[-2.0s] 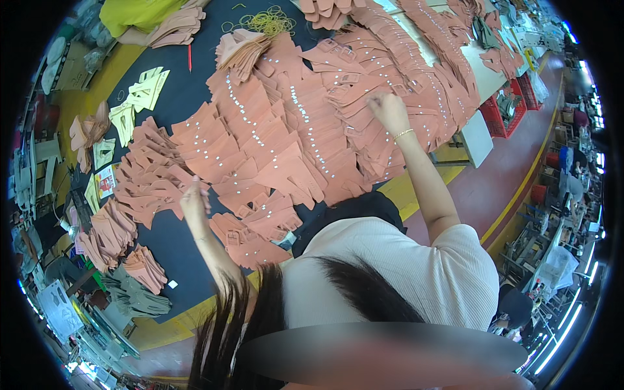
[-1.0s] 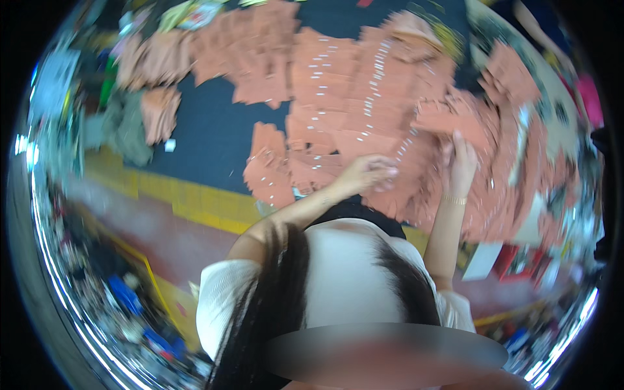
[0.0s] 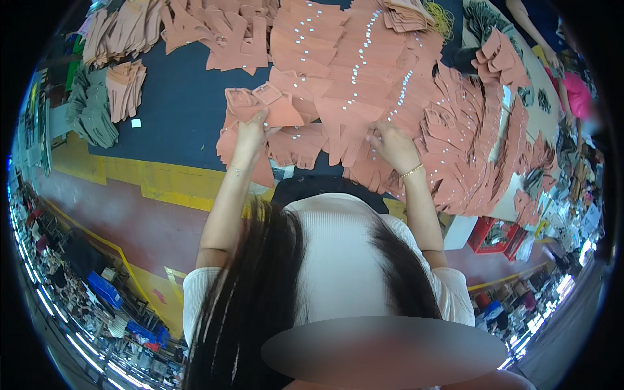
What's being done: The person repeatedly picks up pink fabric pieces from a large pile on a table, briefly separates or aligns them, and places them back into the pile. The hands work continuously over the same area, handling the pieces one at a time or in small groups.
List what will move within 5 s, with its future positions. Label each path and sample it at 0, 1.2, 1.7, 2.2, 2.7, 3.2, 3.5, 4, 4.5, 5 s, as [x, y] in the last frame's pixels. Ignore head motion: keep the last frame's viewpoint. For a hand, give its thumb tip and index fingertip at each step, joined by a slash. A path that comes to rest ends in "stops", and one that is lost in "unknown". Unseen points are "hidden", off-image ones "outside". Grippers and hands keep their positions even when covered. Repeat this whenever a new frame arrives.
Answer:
pink fabric piece with two buckles: [263, 107] [280, 120] [286, 117] [283, 117] [283, 117] [289, 111] [292, 114] [283, 123] [286, 120] [287, 119]
left hand: [267, 107]/[273, 107] [284, 122]/[285, 119] [288, 121]/[289, 117] [288, 120]/[290, 118] [287, 120]/[290, 118] [296, 118]/[294, 112] [300, 119]/[297, 111] [287, 123]/[290, 123] stops
right hand: [371, 137]/[374, 128] [370, 122]/[376, 109] [362, 125]/[369, 113] [358, 126]/[364, 116] [358, 121]/[365, 112] [361, 121]/[367, 113] [364, 122]/[370, 115] [380, 114]/[387, 97] [408, 109]/[411, 91] [406, 100]/[414, 81]

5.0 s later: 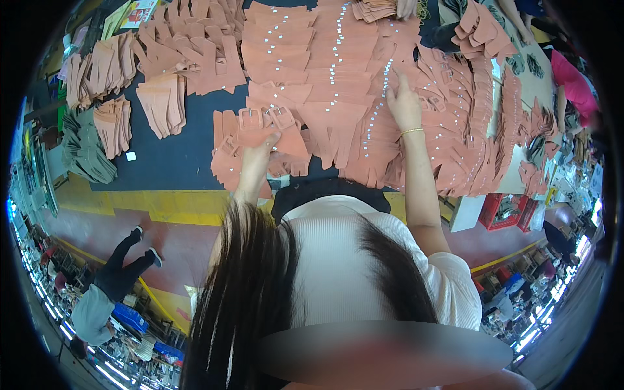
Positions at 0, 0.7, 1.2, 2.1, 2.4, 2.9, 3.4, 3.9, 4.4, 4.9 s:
pink fabric piece with two buckles: [272, 132] [274, 127] [274, 124] [269, 129] [269, 128] [269, 128] [270, 130] [268, 128] [273, 116] [217, 138]
pink fabric piece with long straps: hidden hidden hidden hidden hidden hidden hidden [330, 144] [317, 77] [221, 121]
left hand: [276, 134]/[277, 130] [275, 134]/[282, 127] [270, 133]/[281, 126] [265, 134]/[275, 131] [264, 132]/[274, 129] [265, 133]/[274, 130] [267, 132]/[277, 131] [268, 133]/[275, 129] [283, 133]/[287, 127] [235, 135]/[251, 130]
right hand: [390, 90]/[396, 70] [381, 93]/[385, 75] [378, 97]/[380, 81] [358, 113]/[360, 105] [352, 124]/[351, 110] [351, 129]/[351, 115] [346, 101]/[346, 97] [358, 124]/[357, 118] [339, 112]/[339, 102] [265, 155]/[268, 161]

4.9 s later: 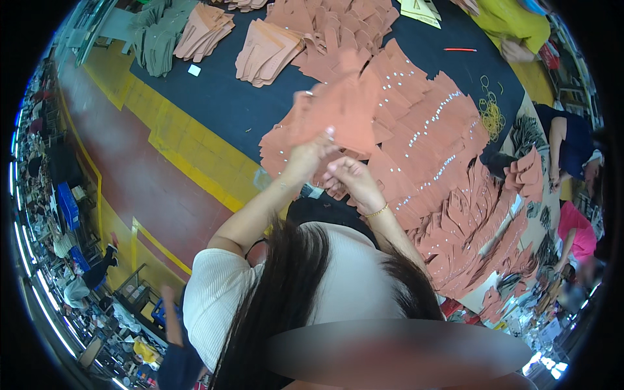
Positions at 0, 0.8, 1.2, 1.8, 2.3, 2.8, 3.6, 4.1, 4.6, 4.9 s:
pink fabric piece with long straps: [341, 112] [201, 63] [193, 30] [291, 17] stops
banded stack of light pink pieces: [267, 53] [265, 59] [238, 58] [370, 141] [411, 167] [495, 129] [478, 142] stops
left hand: [325, 129]/[333, 135] [197, 95]/[193, 92] [182, 63]/[181, 58] [283, 30]/[286, 28] [279, 29]/[275, 45] [259, 63]/[258, 78] [327, 97]/[321, 102] [361, 162]/[358, 160] [372, 179]/[368, 175] [369, 184]/[365, 183]
right hand: [334, 163]/[331, 168] [266, 47]/[285, 32] [246, 66]/[255, 44] [383, 154]/[405, 132] [425, 182]/[446, 174] [503, 152]/[493, 130] [429, 131]/[447, 119] [476, 190]/[483, 185] [462, 234]/[467, 231] [456, 221]/[460, 220]

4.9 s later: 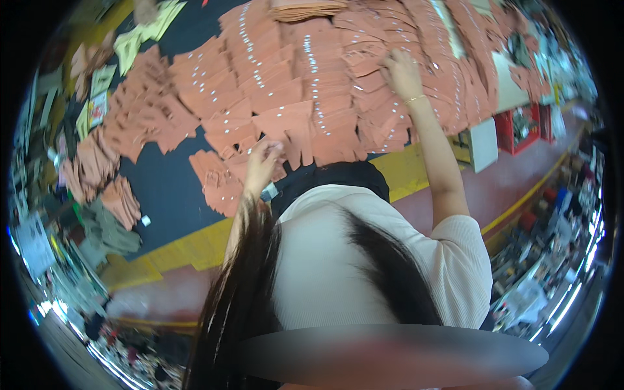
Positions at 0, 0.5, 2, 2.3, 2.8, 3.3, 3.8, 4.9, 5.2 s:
pink fabric piece with two buckles: [374, 66] [283, 128] [243, 152] [232, 174] [149, 185] hidden hidden hidden hidden
pink fabric piece with long straps: hidden hidden [249, 56] [233, 138] [163, 157] [144, 141] [131, 142] [131, 151] [131, 151]
pink fabric piece with two buckles: hidden hidden hidden hidden hidden hidden [370, 72] [328, 57] [254, 141]
left hand: [280, 146]/[281, 145] [290, 137]/[302, 131] [245, 158]/[250, 149] [254, 171]/[257, 162] [160, 184]/[152, 178] [147, 152]/[149, 149] [131, 154]/[137, 153] [293, 125]/[305, 134] [257, 143]/[271, 142]
right hand: [385, 67]/[385, 62] [305, 142]/[301, 135] [260, 80]/[258, 71] [247, 157]/[245, 154] [233, 183]/[235, 184] [247, 134]/[247, 135] [267, 111]/[269, 107] [345, 75]/[343, 69] [276, 162]/[272, 155]

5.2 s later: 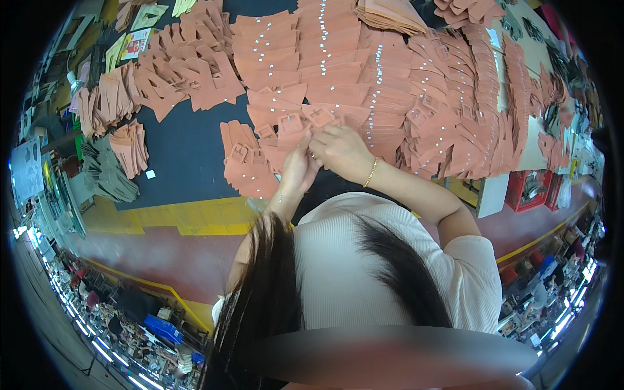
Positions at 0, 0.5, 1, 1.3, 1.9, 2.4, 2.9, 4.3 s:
pink fabric piece with two buckles: [304, 130] [284, 134] [285, 137] [286, 137] [316, 131] [339, 113] [338, 97] hidden
pink fabric piece with long straps: hidden hidden hidden hidden [330, 70] [329, 69] [345, 12] [152, 115]
left hand: [305, 132]/[319, 136] [280, 138]/[288, 139] [281, 140]/[291, 142] [281, 137]/[293, 141] [312, 140]/[315, 129] [332, 118]/[334, 111] [324, 102]/[325, 96] [161, 119]/[158, 115]
right hand: [320, 158]/[319, 150] [336, 74]/[335, 66] [342, 74]/[339, 67] [343, 80]/[341, 75] [335, 59]/[335, 58] [336, 74]/[328, 70] [386, 20]/[379, 9] [293, 142]/[292, 145]

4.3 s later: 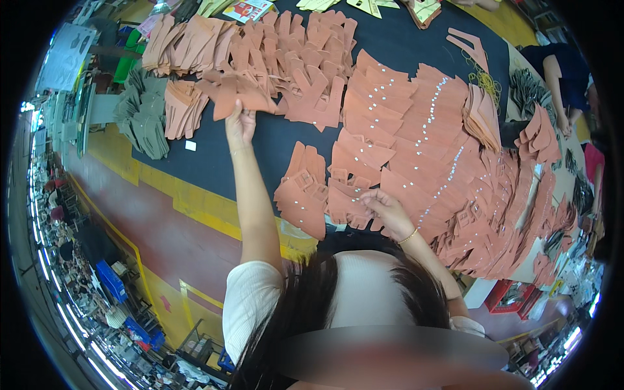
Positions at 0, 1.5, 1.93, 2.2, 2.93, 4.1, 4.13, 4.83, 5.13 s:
pink fabric piece with long straps: [239, 94] [253, 82] [253, 82] [253, 82] [253, 82] [253, 82] [253, 82] hidden hidden
pink fabric piece with two buckles: hidden [462, 218] [461, 219] [476, 215] [361, 200] [341, 171] [339, 172] hidden hidden
pink fabric piece with long straps: hidden hidden hidden hidden hidden [388, 169] [385, 170] [244, 95] [240, 85]
left hand: [238, 100]/[236, 95] [337, 157]/[320, 171] [383, 218]/[365, 226] [411, 252]/[400, 254] [367, 202]/[369, 201] [371, 192]/[376, 181] [370, 195]/[376, 184] [243, 104]/[241, 95] [246, 101]/[252, 102]
right hand: [366, 199]/[361, 200] [482, 225]/[480, 229] [479, 219]/[480, 221] [488, 215]/[492, 215] [423, 154]/[424, 150] [386, 192]/[380, 188] [382, 192]/[377, 188] [369, 197]/[366, 200] [373, 189]/[369, 190]

